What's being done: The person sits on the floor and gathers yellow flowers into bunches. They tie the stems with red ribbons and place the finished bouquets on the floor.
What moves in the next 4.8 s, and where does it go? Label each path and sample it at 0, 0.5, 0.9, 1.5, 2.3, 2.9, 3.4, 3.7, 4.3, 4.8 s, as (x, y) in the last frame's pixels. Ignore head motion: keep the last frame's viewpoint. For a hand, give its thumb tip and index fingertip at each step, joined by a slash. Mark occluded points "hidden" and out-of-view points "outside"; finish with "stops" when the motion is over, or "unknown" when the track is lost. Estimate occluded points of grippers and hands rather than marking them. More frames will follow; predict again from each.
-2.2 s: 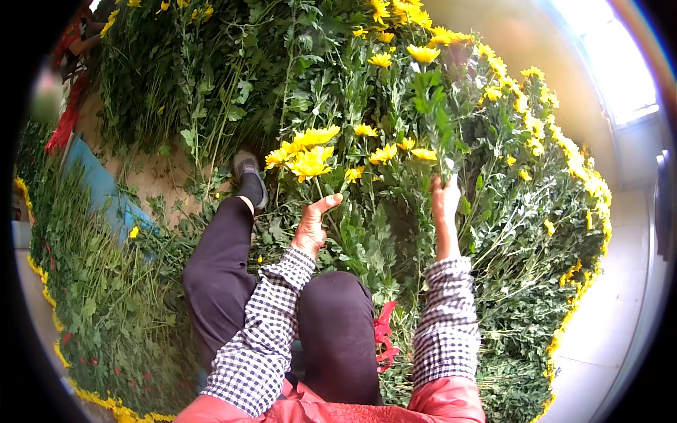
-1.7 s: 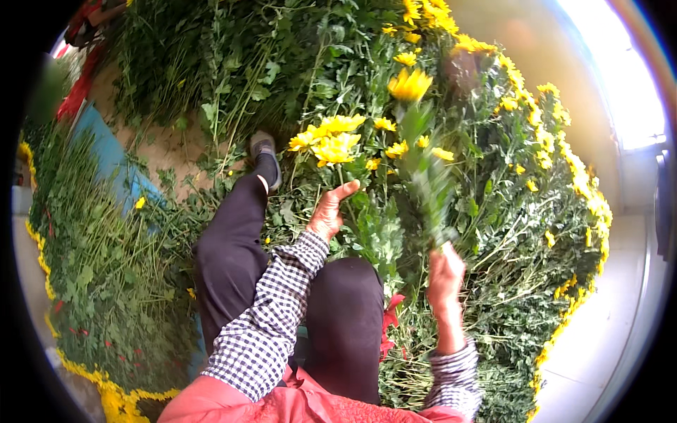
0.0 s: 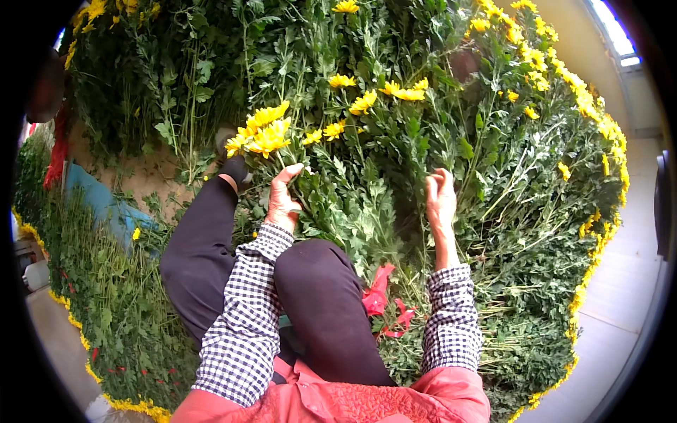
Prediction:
bunch of yellow flowers: (288, 164) (291, 168) (299, 159) (300, 158) (304, 151) (326, 145) (339, 143) (347, 141) (347, 147) (339, 145)
few yellow flower stems: (418, 132) (413, 131) (418, 134) (393, 139) (424, 122) (413, 142) hidden hidden hidden hidden
left hand: (296, 168)/(304, 168) (297, 167)/(307, 167) (311, 163)/(327, 158) (318, 160)/(322, 157) (328, 154)/(321, 146) (336, 155)/(342, 150) (330, 158)/(339, 151) (341, 181)/(344, 160) (340, 169)/(344, 159) (341, 172)/(344, 154)
right hand: (428, 181)/(438, 173) (417, 183)/(424, 169) (420, 186)/(429, 177) (411, 189)/(416, 177) (443, 189)/(447, 180) (410, 223)/(411, 208) (379, 219)/(387, 202) (381, 213)/(385, 200) (375, 222)/(381, 214) (367, 218)/(370, 199)

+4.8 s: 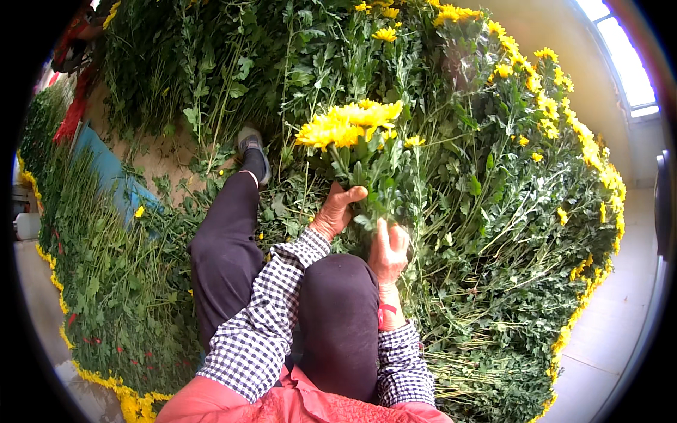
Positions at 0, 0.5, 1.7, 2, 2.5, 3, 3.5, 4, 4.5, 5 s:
bunch of yellow flowers: (362, 164) (354, 176) (304, 185) (297, 189) (298, 185) (318, 176) (334, 179) (314, 122) (101, 27) (238, 339)
few yellow flower stems: hidden hidden (380, 148) (373, 154) (371, 167) (344, 151) (360, 134) hidden hidden hidden
left hand: (362, 189)/(365, 173) (353, 206)/(365, 197) (301, 197)/(317, 196) (300, 199)/(314, 197) (307, 197)/(320, 194) (325, 197)/(331, 190) (343, 209)/(353, 201) (301, 111)/(341, 113) unknown
right hand: (374, 237)/(381, 219) (377, 249)/(379, 234) (469, 197)/(484, 190) (378, 207)/(380, 194) (366, 210)/(372, 208) (355, 217)/(360, 217) (371, 218)/(367, 214) (412, 221)/(419, 217) (385, 276)/(386, 272) (377, 319)/(388, 281)

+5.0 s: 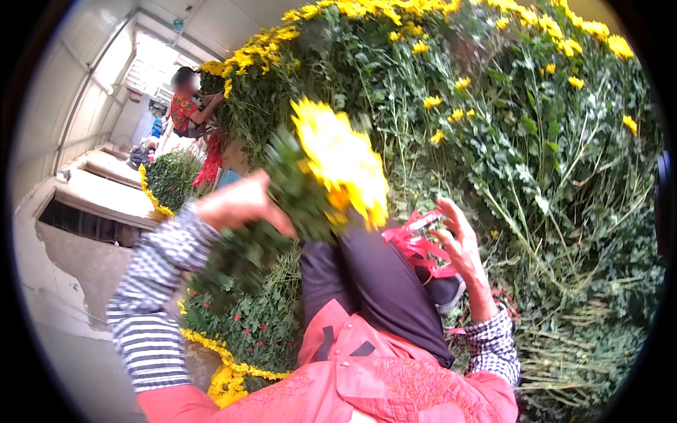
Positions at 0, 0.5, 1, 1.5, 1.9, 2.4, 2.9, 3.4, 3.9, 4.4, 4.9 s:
bunch of yellow flowers: (301, 185) (338, 224) (352, 235) (326, 214) (319, 199) (339, 214) (360, 230) (345, 242) (277, 195) (320, 243) (315, 240)
left hand: (278, 229)/(299, 187) (334, 262)/(331, 221) (336, 267)/(323, 218) (318, 249)/(319, 221) (310, 235)/(314, 209) (332, 254)/(317, 210) (345, 275)/(347, 222) (334, 280)/(324, 237) (279, 244)/(284, 221) (319, 291)/(302, 262) (314, 286)/(311, 263)
right hand: (435, 232)/(444, 201) (358, 244)/(340, 222) (391, 194)/(385, 196) (396, 230)/(395, 223) (323, 277)/(322, 272) (406, 223)/(433, 175) (378, 247)/(408, 194) (353, 257)/(346, 214) (295, 256)/(304, 225) (303, 285)/(301, 270) (328, 283)/(330, 269)

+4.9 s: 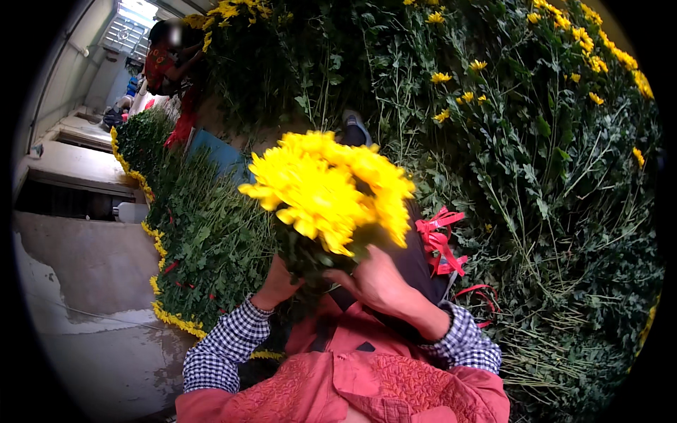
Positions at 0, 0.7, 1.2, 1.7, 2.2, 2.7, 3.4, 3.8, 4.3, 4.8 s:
bunch of yellow flowers: (323, 222) (321, 206) (299, 193) (303, 191) (261, 189) (378, 205) (405, 223) (410, 237) (412, 244) (412, 244)
red ribbon: (478, 290) (478, 290) (478, 290) (477, 287) (463, 211) (259, 248) (352, 250) (341, 256) (327, 240) (338, 260)
left hand: (317, 273)/(315, 246) (323, 265)/(320, 239) (315, 260)/(313, 237) (316, 262)/(317, 241) (293, 275)/(297, 243) (331, 260)/(328, 237) (369, 251)/(371, 239) (359, 259)/(362, 251) (337, 226)/(350, 242) (345, 246)/(343, 243)
right hand: (337, 277)/(339, 260) (486, 309)/(456, 268) (515, 273)/(506, 284) (471, 285)/(471, 290) (455, 249)/(445, 253) (339, 274)/(345, 276) (328, 213)/(341, 205) (355, 233)/(351, 233) (345, 250)/(347, 235) (356, 250)/(357, 249)

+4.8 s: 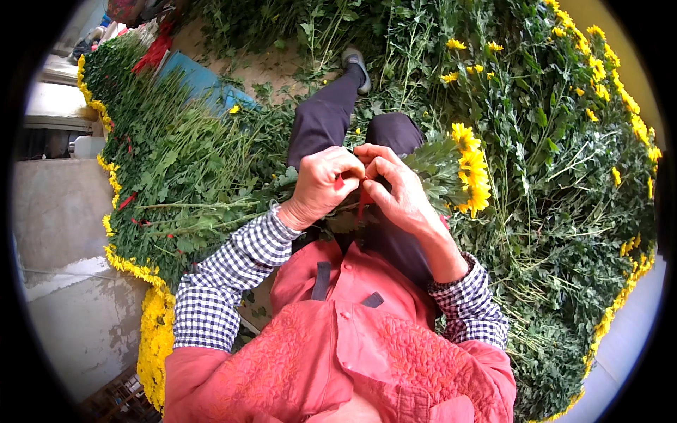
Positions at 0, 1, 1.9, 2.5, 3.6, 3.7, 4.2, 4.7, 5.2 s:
bunch of yellow flowers: (402, 185) (402, 185) (402, 185) (402, 185) (388, 193) (397, 182) (168, 24) (240, 71) (330, 26)
red ribbon: (354, 188) (353, 191) (389, 191) (375, 193) (384, 201) (382, 232) (158, 100) hidden hidden
left hand: (357, 175)/(358, 170) (352, 152)/(341, 176) (386, 194)/(386, 193) (376, 203)/(382, 197) (382, 221)/(373, 221) (390, 211)/(389, 189) (182, 85)/(171, 75) (215, 76)/(227, 46) (279, 61)/(273, 36)
right hand: (371, 181)/(371, 180) (372, 229)/(383, 224) (400, 193)/(399, 191) (388, 197)/(386, 190) (407, 183)/(406, 177) (422, 175)/(423, 172) (374, 193)/(375, 184) (280, 66)/(261, 7) (338, 80)/(327, 55)

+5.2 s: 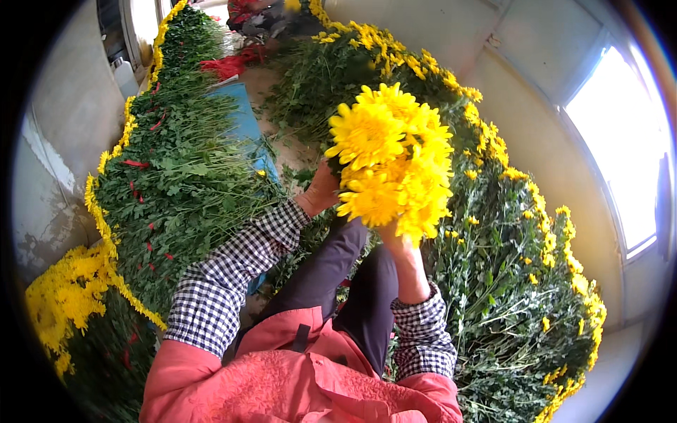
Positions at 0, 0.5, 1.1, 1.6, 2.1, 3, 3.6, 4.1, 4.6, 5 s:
bunch of yellow flowers: (386, 169) (409, 187) (262, 110) (133, 194) (169, 188) (154, 179) hidden hidden hidden hidden
red ribbon: hidden hidden hidden hidden (157, 190) (143, 183) hidden hidden hidden hidden
small bunch of yellow flowers: hidden hidden hidden hidden hidden hidden (411, 258) (411, 258) (384, 286) (376, 274)
leafy yellow flower stem: hidden hidden hidden hidden hidden hidden (438, 286) (449, 268) (433, 283) (431, 282)
left hand: (360, 178)/(363, 159) (377, 195)/(380, 172) (296, 120)/(287, 103) (122, 183)/(130, 184) (172, 184)/(175, 188) (154, 187)/(149, 192) (341, 277)/(343, 241) (426, 251)/(418, 250) (407, 280)/(405, 283) (399, 270)/(397, 273)
right hand: (378, 209)/(382, 190) (394, 217)/(399, 206) (419, 203)/(424, 183) (441, 251)/(438, 250) (473, 271)/(473, 269) (442, 295)/(445, 293) (395, 368)/(397, 368) (430, 314)/(437, 302) (413, 318)/(422, 315) (412, 308)/(422, 302)

